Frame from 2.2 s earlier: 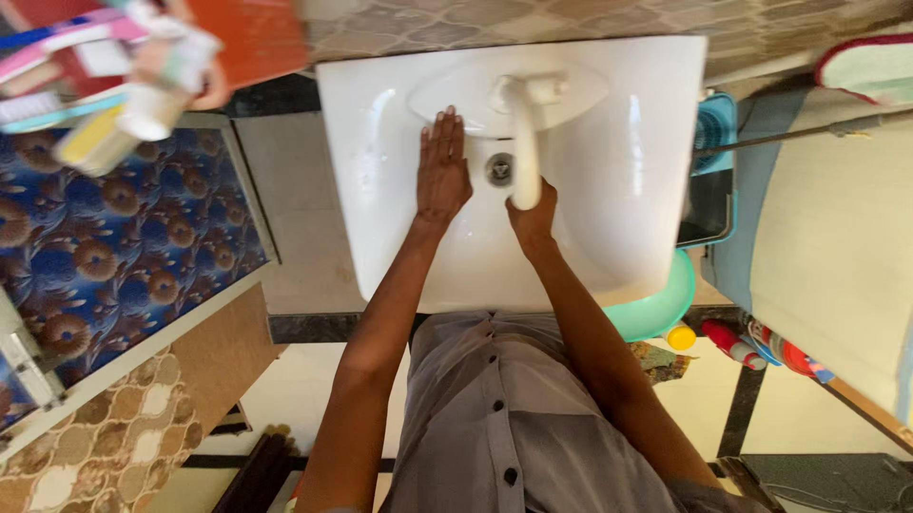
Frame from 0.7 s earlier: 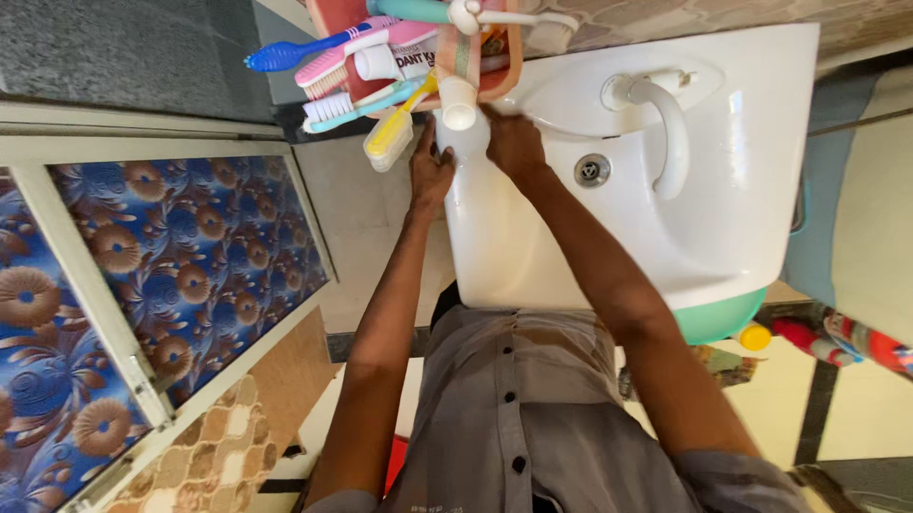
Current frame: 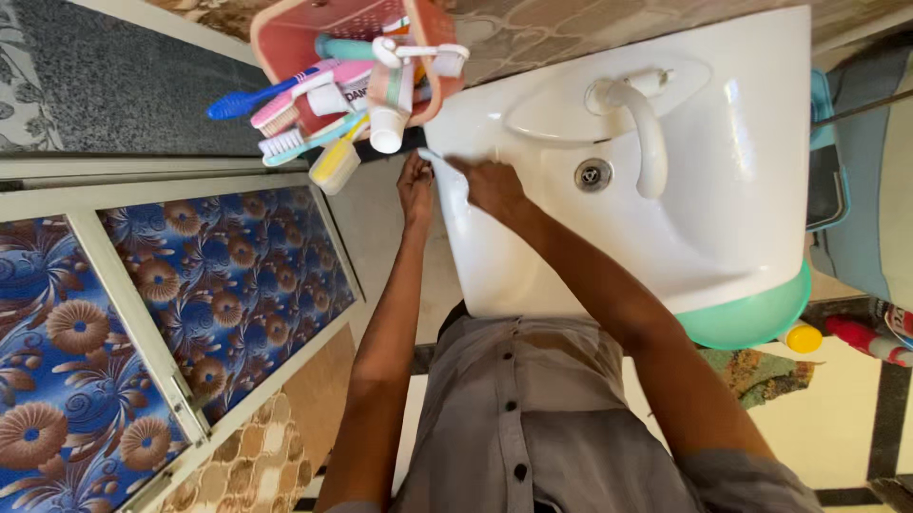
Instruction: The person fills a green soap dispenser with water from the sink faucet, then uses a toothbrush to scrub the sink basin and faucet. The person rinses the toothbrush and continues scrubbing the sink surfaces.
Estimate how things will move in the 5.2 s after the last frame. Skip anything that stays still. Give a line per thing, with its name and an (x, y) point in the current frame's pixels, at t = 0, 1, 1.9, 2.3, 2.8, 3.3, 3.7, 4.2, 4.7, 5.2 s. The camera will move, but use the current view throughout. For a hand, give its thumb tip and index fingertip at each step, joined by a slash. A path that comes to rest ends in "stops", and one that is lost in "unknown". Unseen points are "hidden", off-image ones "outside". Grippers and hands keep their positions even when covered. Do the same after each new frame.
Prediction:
white and teal toothbrush with blue bristles: (439, 161) (510, 124) (507, 139) (507, 132) (489, 111) (488, 114) (513, 97) (485, 129) (509, 133) (558, 120)
left hand: (431, 161)/(422, 135) (445, 161)/(431, 134) (466, 166)/(456, 129) (466, 164)/(455, 127) (468, 163)/(457, 125) (474, 165)/(457, 123) (475, 168)/(441, 127) (474, 170)/(446, 130) (467, 172)/(451, 132) (509, 160)/(510, 113)
right hand: (474, 175)/(444, 144) (514, 190)/(493, 152) (530, 187)/(511, 147) (539, 170)/(535, 131) (507, 150)/(500, 108) (488, 146)/(483, 105) (497, 158)/(485, 111) (521, 174)/(513, 123) (523, 187)/(507, 142) (568, 176)/(566, 125)

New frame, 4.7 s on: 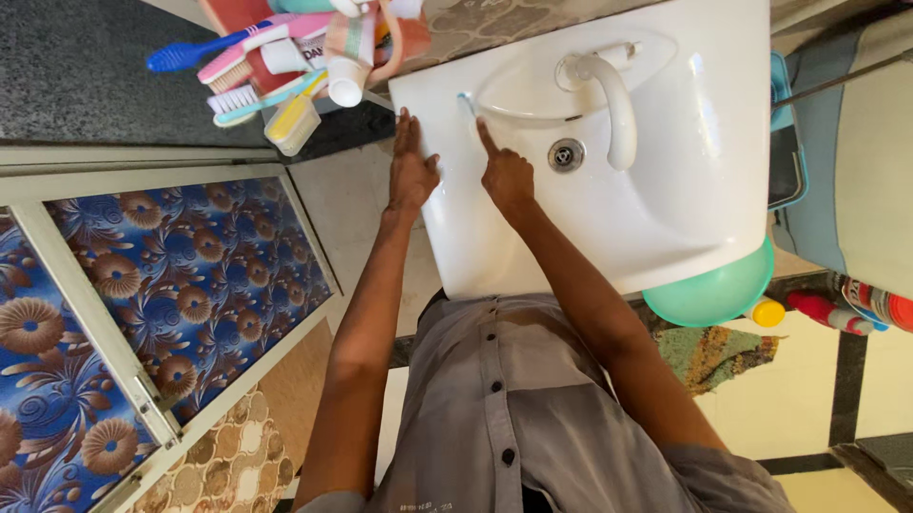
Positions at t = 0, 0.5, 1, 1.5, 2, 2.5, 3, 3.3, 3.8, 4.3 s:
white and teal toothbrush with blue bristles: (474, 115) (522, 100) (524, 71) (519, 95) (498, 119) (587, 91) (597, 69) (597, 66) (571, 93) (549, 90)
left hand: (433, 158)/(413, 117) (475, 143)/(472, 94) (480, 143)/(473, 89) (477, 138)/(469, 86) (474, 137)/(463, 87) (483, 138)/(467, 87) (520, 133)/(498, 81) (522, 127)/(502, 73) (525, 87)/(523, 46) (526, 81)/(530, 51)
right hand: (492, 171)/(472, 125) (535, 157)/(530, 105) (538, 132)/(531, 78) (549, 148)/(542, 95) (521, 167)/(511, 122) (581, 143)/(582, 98) (584, 126)/(587, 81) (583, 128)/(585, 85) (573, 131)/(577, 122) (556, 135)/(566, 121)

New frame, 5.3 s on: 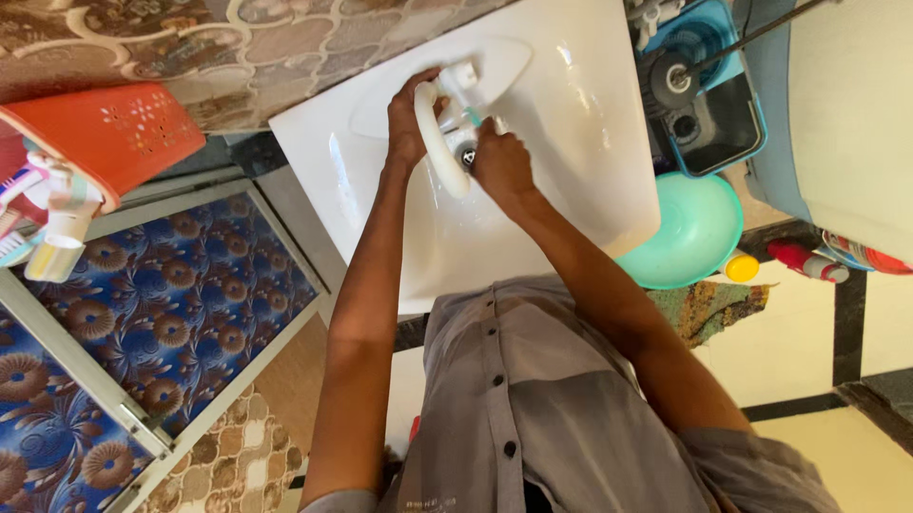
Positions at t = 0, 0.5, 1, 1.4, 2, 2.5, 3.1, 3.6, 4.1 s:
white and teal toothbrush with blue bristles: (469, 110) (451, 109) (454, 119) (477, 108) (475, 118) (473, 119) (469, 120) (469, 106) (450, 112)
left hand: (436, 103)/(439, 78) (429, 99)/(429, 78) (428, 101)/(433, 78) (437, 113)/(435, 80) (419, 80)/(429, 68) (436, 88)/(445, 72) (434, 86)/(446, 73) (430, 83)/(447, 74) (428, 74)/(447, 69)
right hand: (479, 149)/(489, 140) (472, 147)/(479, 124) (473, 150)/(480, 137) (487, 144)/(496, 138) (482, 141)/(482, 151) (479, 140)/(480, 158) (479, 126)/(489, 132) (481, 131)/(485, 135) (460, 134)/(465, 147)

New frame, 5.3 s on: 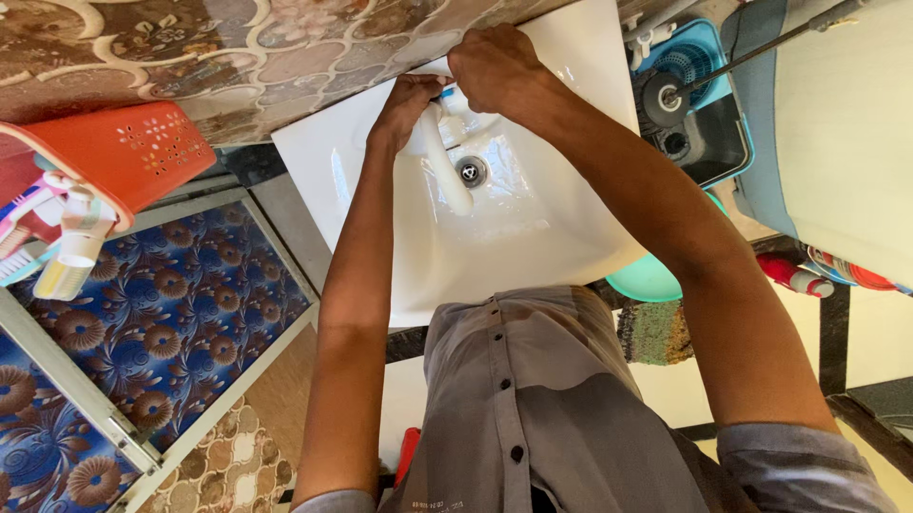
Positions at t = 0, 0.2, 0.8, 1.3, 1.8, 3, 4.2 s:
white and teal toothbrush with blue bristles: (456, 88) (442, 95) (464, 87) (488, 78) (489, 112) (480, 124) (479, 124)
left hand: (440, 85)/(451, 87) (442, 82)/(452, 90) (440, 82)/(451, 81) (447, 81)/(457, 82) (460, 94)/(459, 81) (456, 99)/(456, 83) (426, 61)/(455, 78)
right hand: (487, 90)/(478, 84) (469, 91)/(459, 83) (494, 75)/(489, 69) (519, 90)/(500, 77) (515, 147)/(497, 112) (494, 153)/(486, 127) (490, 154)/(491, 145)

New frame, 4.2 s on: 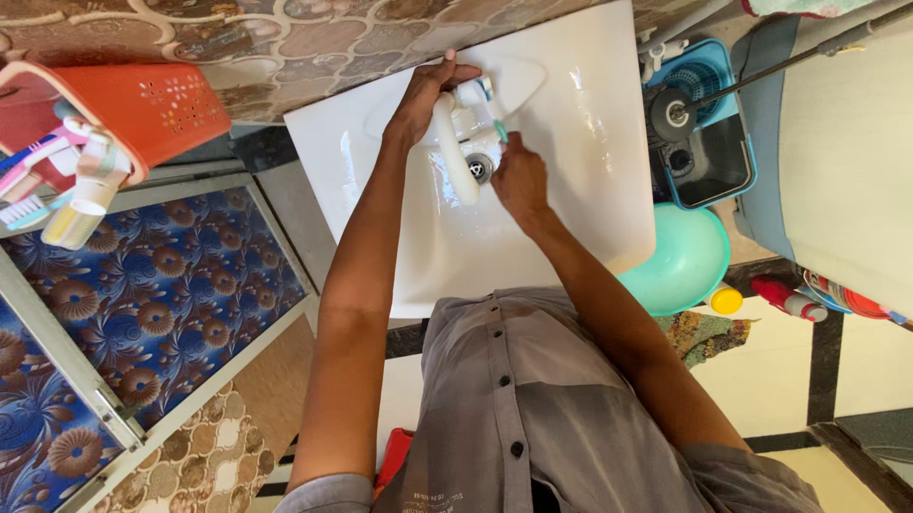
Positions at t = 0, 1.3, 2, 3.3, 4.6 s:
white and teal toothbrush with blue bristles: (496, 121) (452, 129) (445, 136) (483, 107) (500, 112)
left hand: (450, 54)/(476, 74) (404, 105)/(424, 85) (405, 118)/(414, 94) (489, 127)/(496, 131) (489, 140)/(493, 142)
right hand: (505, 152)/(506, 143) (462, 147)/(466, 177) (455, 153)/(462, 181) (516, 123)/(520, 109) (529, 121)/(510, 119)

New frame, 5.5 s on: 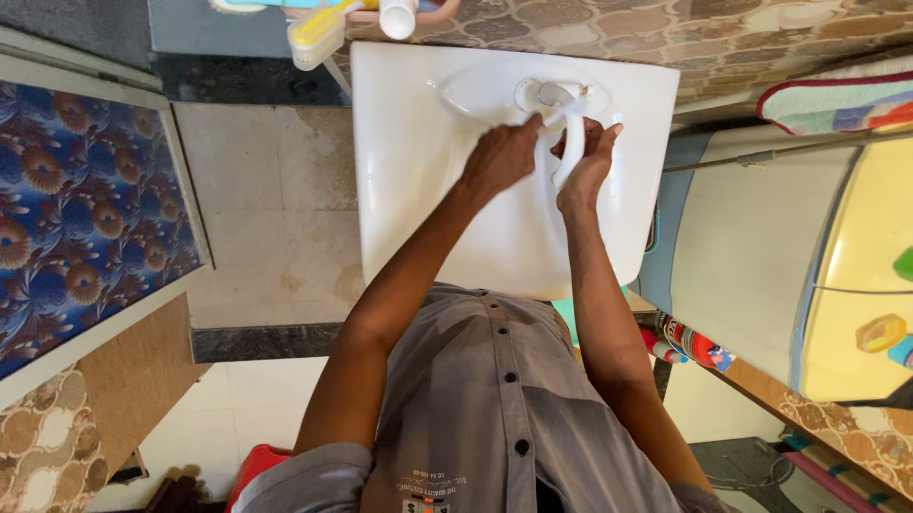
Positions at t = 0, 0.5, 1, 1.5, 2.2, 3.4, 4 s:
white and teal toothbrush with blue bristles: (556, 115) (557, 152) (551, 114) (526, 97) (525, 103) (542, 176) (529, 106)
left hand: (534, 134)/(533, 130) (533, 159)/(531, 155) (534, 133)/(536, 135) (523, 112)/(524, 115) (523, 119)/(526, 122) (534, 186)/(532, 179) (521, 125)/(520, 124)
right hand: (620, 127)/(576, 125) (627, 129)/(577, 124) (621, 125)/(570, 124) (621, 124)/(573, 126) (613, 127)/(563, 129) (591, 128)/(564, 129) (596, 122)/(562, 125)

